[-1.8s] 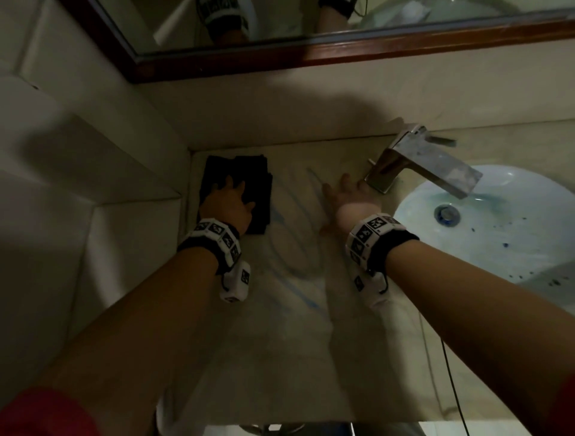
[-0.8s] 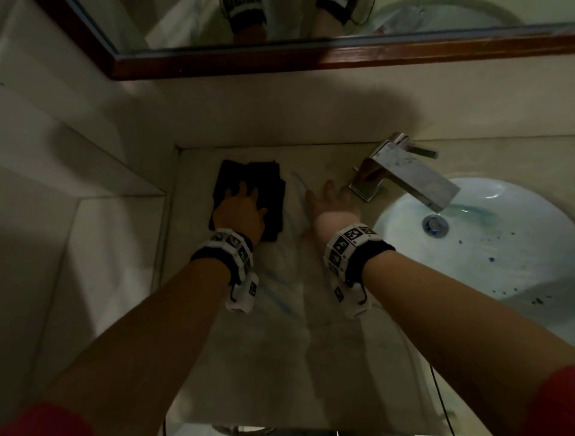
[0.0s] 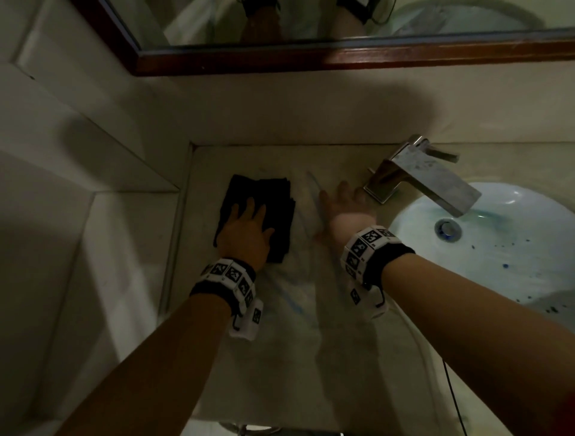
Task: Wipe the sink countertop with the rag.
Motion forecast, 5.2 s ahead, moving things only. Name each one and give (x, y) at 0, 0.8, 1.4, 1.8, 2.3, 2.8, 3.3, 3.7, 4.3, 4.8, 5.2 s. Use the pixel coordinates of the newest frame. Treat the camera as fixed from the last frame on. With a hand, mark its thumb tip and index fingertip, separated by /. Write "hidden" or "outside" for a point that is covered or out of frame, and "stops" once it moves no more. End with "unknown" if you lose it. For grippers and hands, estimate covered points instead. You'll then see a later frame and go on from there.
black rag: (257, 216) (273, 216) (276, 198) (272, 216) (266, 178) (248, 189) (242, 249) (298, 297) (299, 302) (276, 319) (259, 291)
left hand: (271, 227)/(262, 203) (284, 229)/(282, 204) (289, 211)/(283, 188) (234, 220)/(233, 200) (210, 247)/(201, 222) (210, 248)/(201, 224) (199, 286)/(202, 270) (220, 335)/(213, 310) (222, 354)/(209, 326) (222, 353)/(208, 322) (208, 349)/(203, 324)
right hand: (315, 237)/(323, 193) (315, 236)/(322, 193) (316, 236)/(322, 191) (288, 208)/(281, 186) (250, 198)/(246, 168) (236, 213)/(226, 184) (235, 275)/(217, 245) (292, 325)/(269, 290) (293, 328)/(269, 294) (274, 348)/(248, 315) (256, 319)/(231, 286)

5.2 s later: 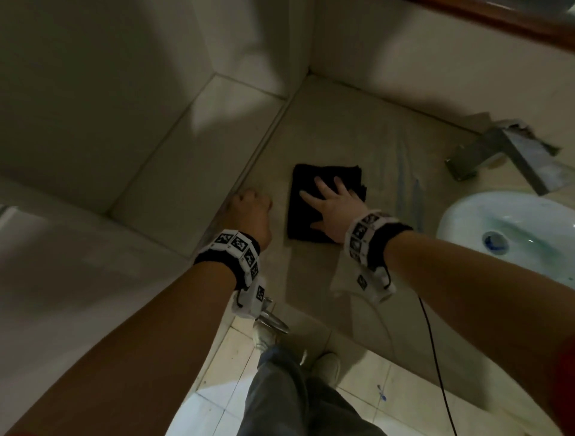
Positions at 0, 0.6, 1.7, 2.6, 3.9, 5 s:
black rag: (325, 203) (325, 197) (409, 252) (370, 179) (360, 155) (394, 188)
left hand: (263, 231)/(266, 210) (261, 232)/(266, 210) (295, 239)/(293, 212) (309, 192)/(306, 168) (317, 153)/(319, 139) (319, 156)/(325, 131)
right hand: (313, 224)/(302, 190) (310, 219)/(301, 186) (391, 272)/(385, 234) (350, 191)/(351, 161) (341, 168)/(344, 138) (372, 201)/(378, 170)

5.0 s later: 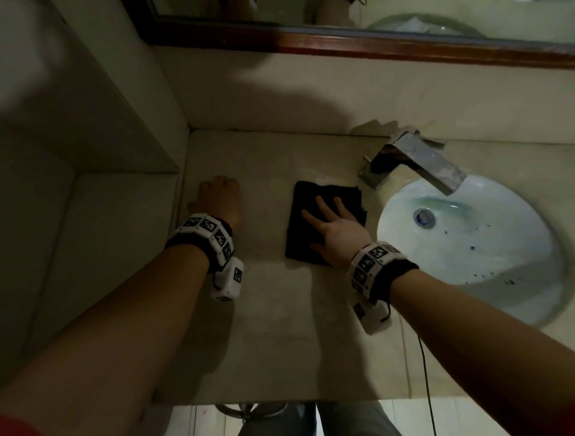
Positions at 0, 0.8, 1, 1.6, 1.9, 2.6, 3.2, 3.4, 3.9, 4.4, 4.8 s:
black rag: (324, 223) (301, 190) (292, 235) (294, 181) (300, 183) (346, 240) (371, 282) (366, 269) (341, 211) (365, 275) (384, 308)
left hand: (239, 217)/(234, 188) (238, 218)/(234, 187) (238, 218)/(233, 189) (239, 217)/(234, 187) (239, 219)/(234, 188) (276, 258)/(274, 232) (286, 271)/(280, 239) (285, 268)/(279, 238) (279, 268)/(279, 242) (284, 272)/(280, 243) (283, 304)/(282, 280)
right hand: (310, 244)/(303, 209) (287, 211)/(277, 181) (287, 265)/(267, 233) (277, 201)/(271, 170) (284, 203)/(279, 172) (334, 259)/(322, 227) (370, 305)/(353, 270) (360, 292)/(348, 254) (327, 231)/(320, 198) (356, 298)/(341, 261) (375, 334)/(359, 292)

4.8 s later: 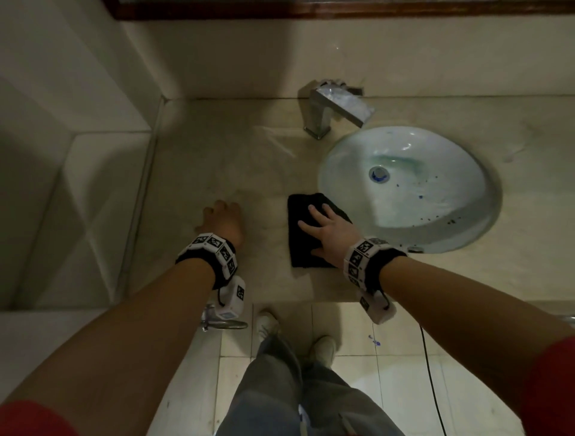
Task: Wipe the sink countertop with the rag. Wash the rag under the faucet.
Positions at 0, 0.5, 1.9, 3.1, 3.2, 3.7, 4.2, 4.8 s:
black rag: (317, 230) (259, 237) (267, 190) (245, 178) (247, 181) (257, 197) (299, 172) (361, 143)
left hand: (233, 229)/(235, 213) (215, 242)/(207, 222) (202, 202)/(205, 190) (224, 200)/(221, 185) (228, 202)/(226, 185) (248, 209)/(246, 196) (287, 159)/(284, 156) (355, 136)/(367, 132)
right hand: (309, 251)/(297, 219) (252, 262)/(234, 234) (255, 209)/(246, 180) (237, 195)/(224, 178) (242, 197)/(227, 185) (249, 200)/(248, 200) (291, 161)/(292, 162) (383, 131)/(365, 129)

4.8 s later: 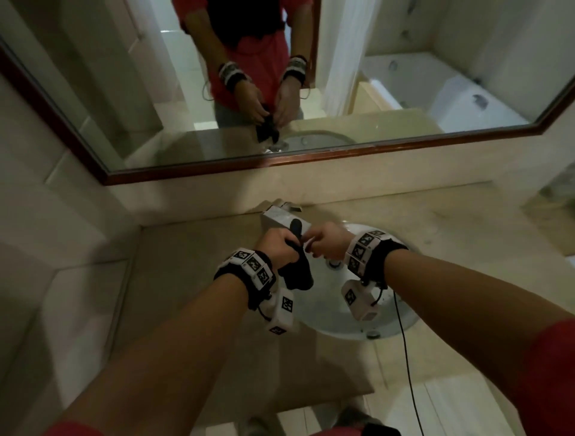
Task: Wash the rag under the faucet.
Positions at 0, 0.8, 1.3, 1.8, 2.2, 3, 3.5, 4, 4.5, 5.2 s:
black rag: (297, 260) (304, 276) (305, 269) (305, 271) (305, 272) (307, 259) (314, 255) (310, 257) (303, 261) (304, 262)
left hand: (292, 256)/(300, 251) (299, 277)/(299, 266) (306, 266)/(300, 252) (304, 269)/(292, 251) (302, 268)/(290, 253) (299, 250)/(296, 252) (300, 242)/(301, 247) (315, 258)/(302, 246) (308, 250)/(301, 245) (310, 249)/(303, 247)
right hand: (314, 247)/(301, 245) (291, 210)/(289, 216) (295, 208)/(289, 210) (297, 206)/(290, 209) (298, 210)/(291, 209) (312, 252)/(313, 247) (311, 243)/(317, 243) (312, 251)/(303, 243) (301, 209)/(293, 208) (307, 220)/(303, 216)

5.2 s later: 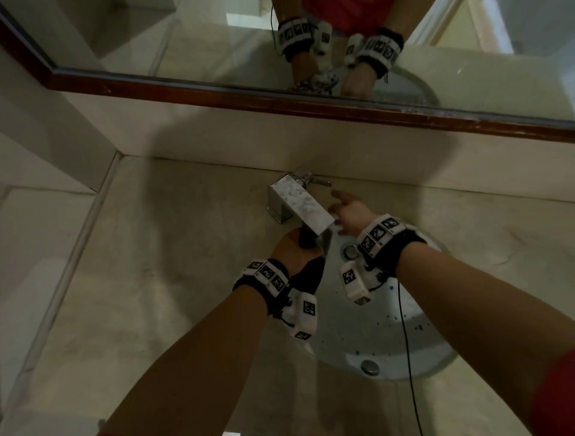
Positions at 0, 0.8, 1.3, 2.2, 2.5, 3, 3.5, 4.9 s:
black rag: (310, 258) (317, 252) (326, 247) (327, 257) (323, 259) (328, 242) (316, 247) (329, 264)
left hand: (323, 246)/(316, 237) (329, 265)/(321, 263) (318, 257)/(313, 249) (341, 264)/(339, 269) (331, 262)/(334, 263) (338, 257)/(328, 255) (312, 258)/(305, 241) (342, 275)/(337, 274)
right hand: (331, 204)/(327, 195) (320, 236)/(313, 233) (331, 225)/(332, 245) (318, 241)/(325, 243) (326, 233)/(319, 238) (346, 238)/(340, 222) (321, 230)/(318, 236) (323, 248)/(329, 250)

